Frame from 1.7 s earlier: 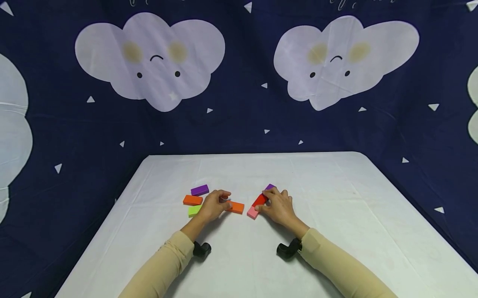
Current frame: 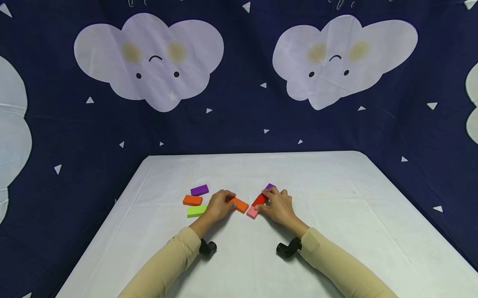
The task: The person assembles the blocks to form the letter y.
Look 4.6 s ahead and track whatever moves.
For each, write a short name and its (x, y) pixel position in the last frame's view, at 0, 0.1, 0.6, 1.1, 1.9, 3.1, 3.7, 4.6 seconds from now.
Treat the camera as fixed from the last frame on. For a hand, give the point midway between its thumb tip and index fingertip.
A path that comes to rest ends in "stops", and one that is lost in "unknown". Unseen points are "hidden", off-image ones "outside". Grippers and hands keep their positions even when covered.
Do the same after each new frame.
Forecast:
left hand: (236, 201) (237, 201) (240, 199) (240, 199) (231, 197) (192, 209) (193, 211) (195, 206)

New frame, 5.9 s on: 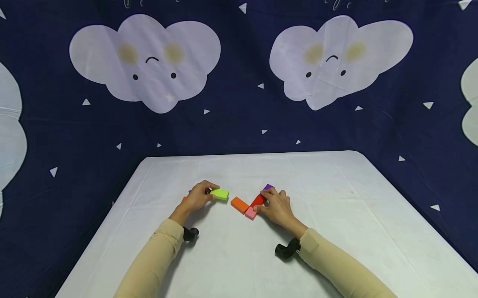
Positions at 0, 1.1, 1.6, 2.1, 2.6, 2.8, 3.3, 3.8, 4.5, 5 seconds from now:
left hand: (217, 193) (222, 191) (220, 191) (220, 194) (222, 193) (223, 192) (225, 192) (225, 190) (213, 192) (196, 198)

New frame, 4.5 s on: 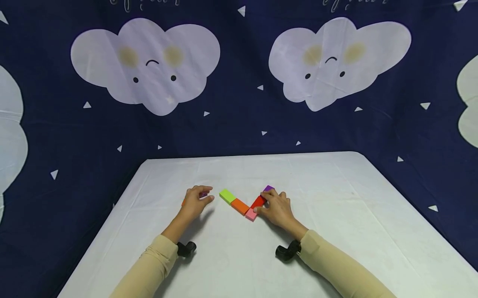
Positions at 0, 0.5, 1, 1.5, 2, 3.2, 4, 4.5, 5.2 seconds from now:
orange rectangular block: (191, 203) (191, 203) (191, 203) (191, 203) (191, 204) (201, 204) (218, 215) (226, 219) (237, 224)
left hand: (213, 193) (196, 199) (188, 200) (187, 203) (187, 205) (198, 206) (216, 218) (225, 222) (235, 228)

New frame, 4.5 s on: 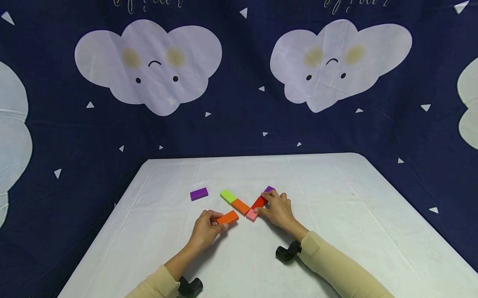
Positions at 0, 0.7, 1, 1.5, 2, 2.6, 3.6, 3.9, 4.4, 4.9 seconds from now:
orange rectangular block: (227, 219) (237, 224) (238, 225) (240, 227) (240, 228) (241, 228) (241, 229) (242, 229) stops
left hand: (225, 222) (236, 228) (237, 229) (239, 230) (241, 230) (240, 227) (242, 230) (243, 231) stops

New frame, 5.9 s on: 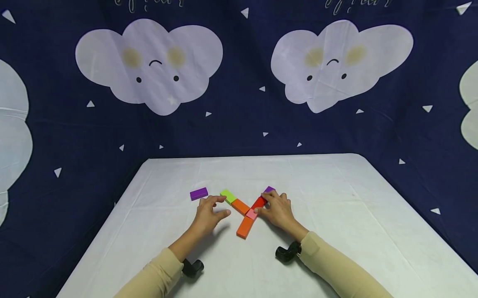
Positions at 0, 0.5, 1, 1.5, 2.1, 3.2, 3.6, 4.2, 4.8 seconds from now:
purple rectangular block: (199, 194) (199, 194) (199, 194) (199, 193) (199, 194) (201, 193) (204, 194) (211, 206) (221, 223)
left hand: (228, 205) (213, 192) (202, 190) (202, 191) (200, 194) (201, 192) (205, 195) (213, 206) (223, 224)

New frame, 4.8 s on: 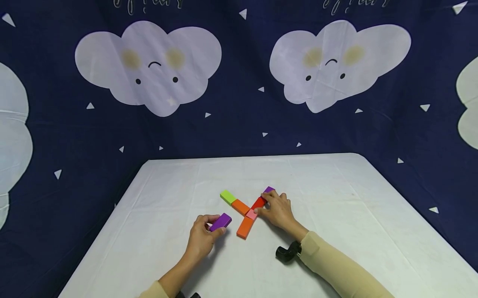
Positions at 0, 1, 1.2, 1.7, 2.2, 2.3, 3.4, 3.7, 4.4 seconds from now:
purple rectangular block: (220, 223) (230, 241) (231, 243) (231, 245) (232, 246) (232, 246) (232, 247) (232, 247) (236, 247)
left hand: (223, 224) (233, 244) (234, 245) (235, 243) (231, 239) (231, 239) (232, 247) (232, 247) (236, 247)

